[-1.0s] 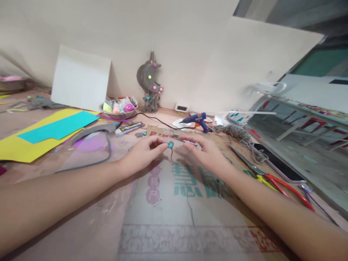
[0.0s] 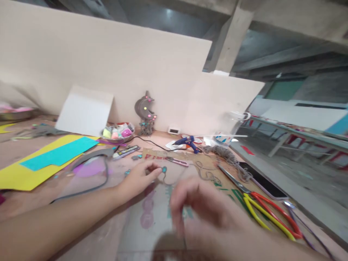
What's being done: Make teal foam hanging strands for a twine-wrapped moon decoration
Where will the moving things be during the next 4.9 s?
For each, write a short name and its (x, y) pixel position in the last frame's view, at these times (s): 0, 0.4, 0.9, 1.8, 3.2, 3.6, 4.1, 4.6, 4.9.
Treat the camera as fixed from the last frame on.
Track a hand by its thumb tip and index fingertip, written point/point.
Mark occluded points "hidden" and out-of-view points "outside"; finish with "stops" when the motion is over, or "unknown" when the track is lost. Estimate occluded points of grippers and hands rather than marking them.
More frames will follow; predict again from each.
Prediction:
teal foam charm with twine tail: (164, 170) (166, 170) (163, 162) (205, 150) (166, 176) (166, 177) (160, 182) (158, 182) (156, 182)
short twine strand with teal foam shapes: (136, 157) (136, 157) (136, 157) (136, 157) (134, 154) (145, 166) (151, 186) (148, 185) (146, 185)
left hand: (161, 169)/(160, 173) (162, 172)/(161, 177) (160, 159)/(160, 163) (130, 152)/(131, 153) (132, 151)/(131, 153) (145, 163)/(143, 166) (166, 172)/(170, 167) (163, 175)/(160, 180) (162, 176)/(157, 181)
right hand: (197, 246)/(167, 213) (164, 175)/(162, 171) (169, 172)/(170, 176) (203, 141)/(203, 144) (173, 169)/(171, 172) (173, 168)/(172, 172) (170, 171)/(166, 173) (175, 164)/(171, 158) (177, 165)/(174, 161)

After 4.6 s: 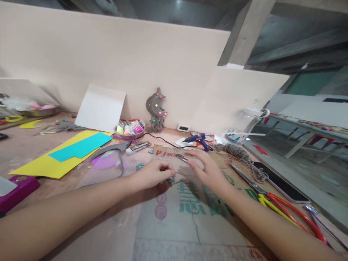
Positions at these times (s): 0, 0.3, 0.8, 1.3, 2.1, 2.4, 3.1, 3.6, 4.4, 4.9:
pink-handled thread snips: (183, 158) (185, 160) (197, 151) (180, 170) stops
left hand: (177, 173)/(173, 177) (176, 174)/(171, 178) (173, 172)/(170, 177) (171, 164)/(170, 170) (175, 166)/(171, 177) (175, 167)/(172, 178) (174, 165)/(174, 178) (173, 165)/(174, 179) (175, 169)/(173, 178) (174, 170)/(174, 174)
right hand: (189, 162)/(185, 156) (190, 163)/(186, 159) (201, 155)/(196, 151) (184, 173)/(179, 176) (180, 174)/(177, 182) (179, 174)/(175, 181) (179, 173)/(179, 181) (179, 172)/(179, 181) (180, 171)/(178, 177) (181, 171)/(179, 178)

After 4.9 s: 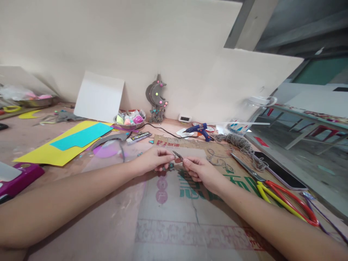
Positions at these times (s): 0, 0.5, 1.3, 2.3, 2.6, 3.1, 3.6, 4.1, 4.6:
pink-handled thread snips: (180, 157) (179, 158) (184, 154) (193, 162) (188, 165) (190, 163) (190, 167) (190, 170) (189, 171)
left hand: (175, 157)/(175, 162) (176, 157)/(174, 163) (177, 155)/(174, 162) (178, 163)/(176, 168) (178, 167)/(176, 173) (178, 168)/(178, 172) (178, 166)/(173, 174) (180, 170)/(176, 178) (176, 169)/(179, 171)
right hand: (182, 159)/(180, 165) (179, 161)/(175, 165) (187, 157)/(181, 154) (181, 164)/(178, 154) (182, 167)/(175, 164) (183, 164)/(183, 168) (189, 167)/(176, 161) (189, 168)/(180, 169) (190, 173)/(182, 172)

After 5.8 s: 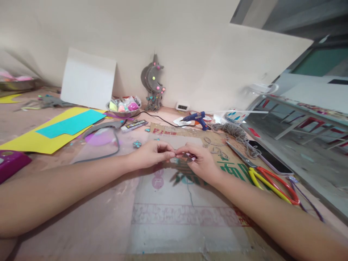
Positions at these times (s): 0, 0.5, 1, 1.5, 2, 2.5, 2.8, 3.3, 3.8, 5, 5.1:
right hand: (184, 156)/(175, 155) (188, 158)/(177, 157) (179, 157)/(179, 162) (185, 156)/(173, 152) (186, 157)/(177, 157) (178, 158)/(178, 161) (183, 154)/(178, 151) (184, 155)/(175, 155) (185, 159)/(178, 158) (183, 153)/(177, 147) (183, 155)/(175, 147)

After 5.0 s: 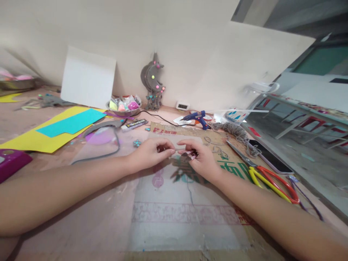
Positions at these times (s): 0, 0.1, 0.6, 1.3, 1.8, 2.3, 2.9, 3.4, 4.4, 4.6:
pink-handled thread snips: (191, 154) (189, 156) (183, 144) (179, 145) (180, 146) (179, 138) stops
teal foam charm with twine tail: hidden hidden (169, 154) (168, 153) (169, 154) (167, 152) (168, 153) (175, 151) hidden hidden
left hand: (174, 151)/(173, 155) (174, 151)/(173, 155) (174, 147)/(171, 151) (174, 145)/(170, 148) (175, 145)/(171, 149) (173, 142)/(174, 138) (170, 144)/(172, 142) (172, 154)/(172, 154) (171, 147)/(172, 142) (171, 144)/(172, 144)
right hand: (183, 152)/(177, 146) (184, 154)/(175, 146) (184, 147)/(178, 140) (180, 148)/(174, 145) (181, 146)/(175, 147) (185, 141)/(181, 131) (185, 139)/(181, 143) (180, 147)/(177, 147) (177, 153)/(174, 155) (176, 152)/(173, 155)

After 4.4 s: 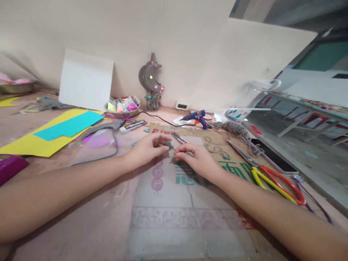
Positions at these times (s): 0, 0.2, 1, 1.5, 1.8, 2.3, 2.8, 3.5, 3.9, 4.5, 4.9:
blue hot glue gun: (196, 115) (196, 115) (196, 115) (197, 116) (207, 108) (200, 132) (197, 139) (196, 139) (196, 140) stops
short twine strand with teal foam shapes: (169, 145) (169, 144) (168, 141) (166, 138) (167, 139) (169, 143) stops
left hand: (170, 148)/(171, 143) (170, 145)/(171, 146) (169, 141)/(170, 140) (167, 138)/(165, 140) (167, 140)/(167, 140) (170, 144)/(170, 143) (166, 142)/(169, 143) (169, 144)/(170, 144) stops
right hand: (176, 154)/(174, 157) (175, 154)/(172, 156) (205, 128)/(209, 118) (196, 123)/(199, 122) (203, 116)/(205, 120) (198, 142)/(197, 146) (194, 149)/(193, 153) (195, 149)/(194, 154) (195, 149)/(192, 152) (195, 150)/(197, 156) (194, 150)/(197, 155)

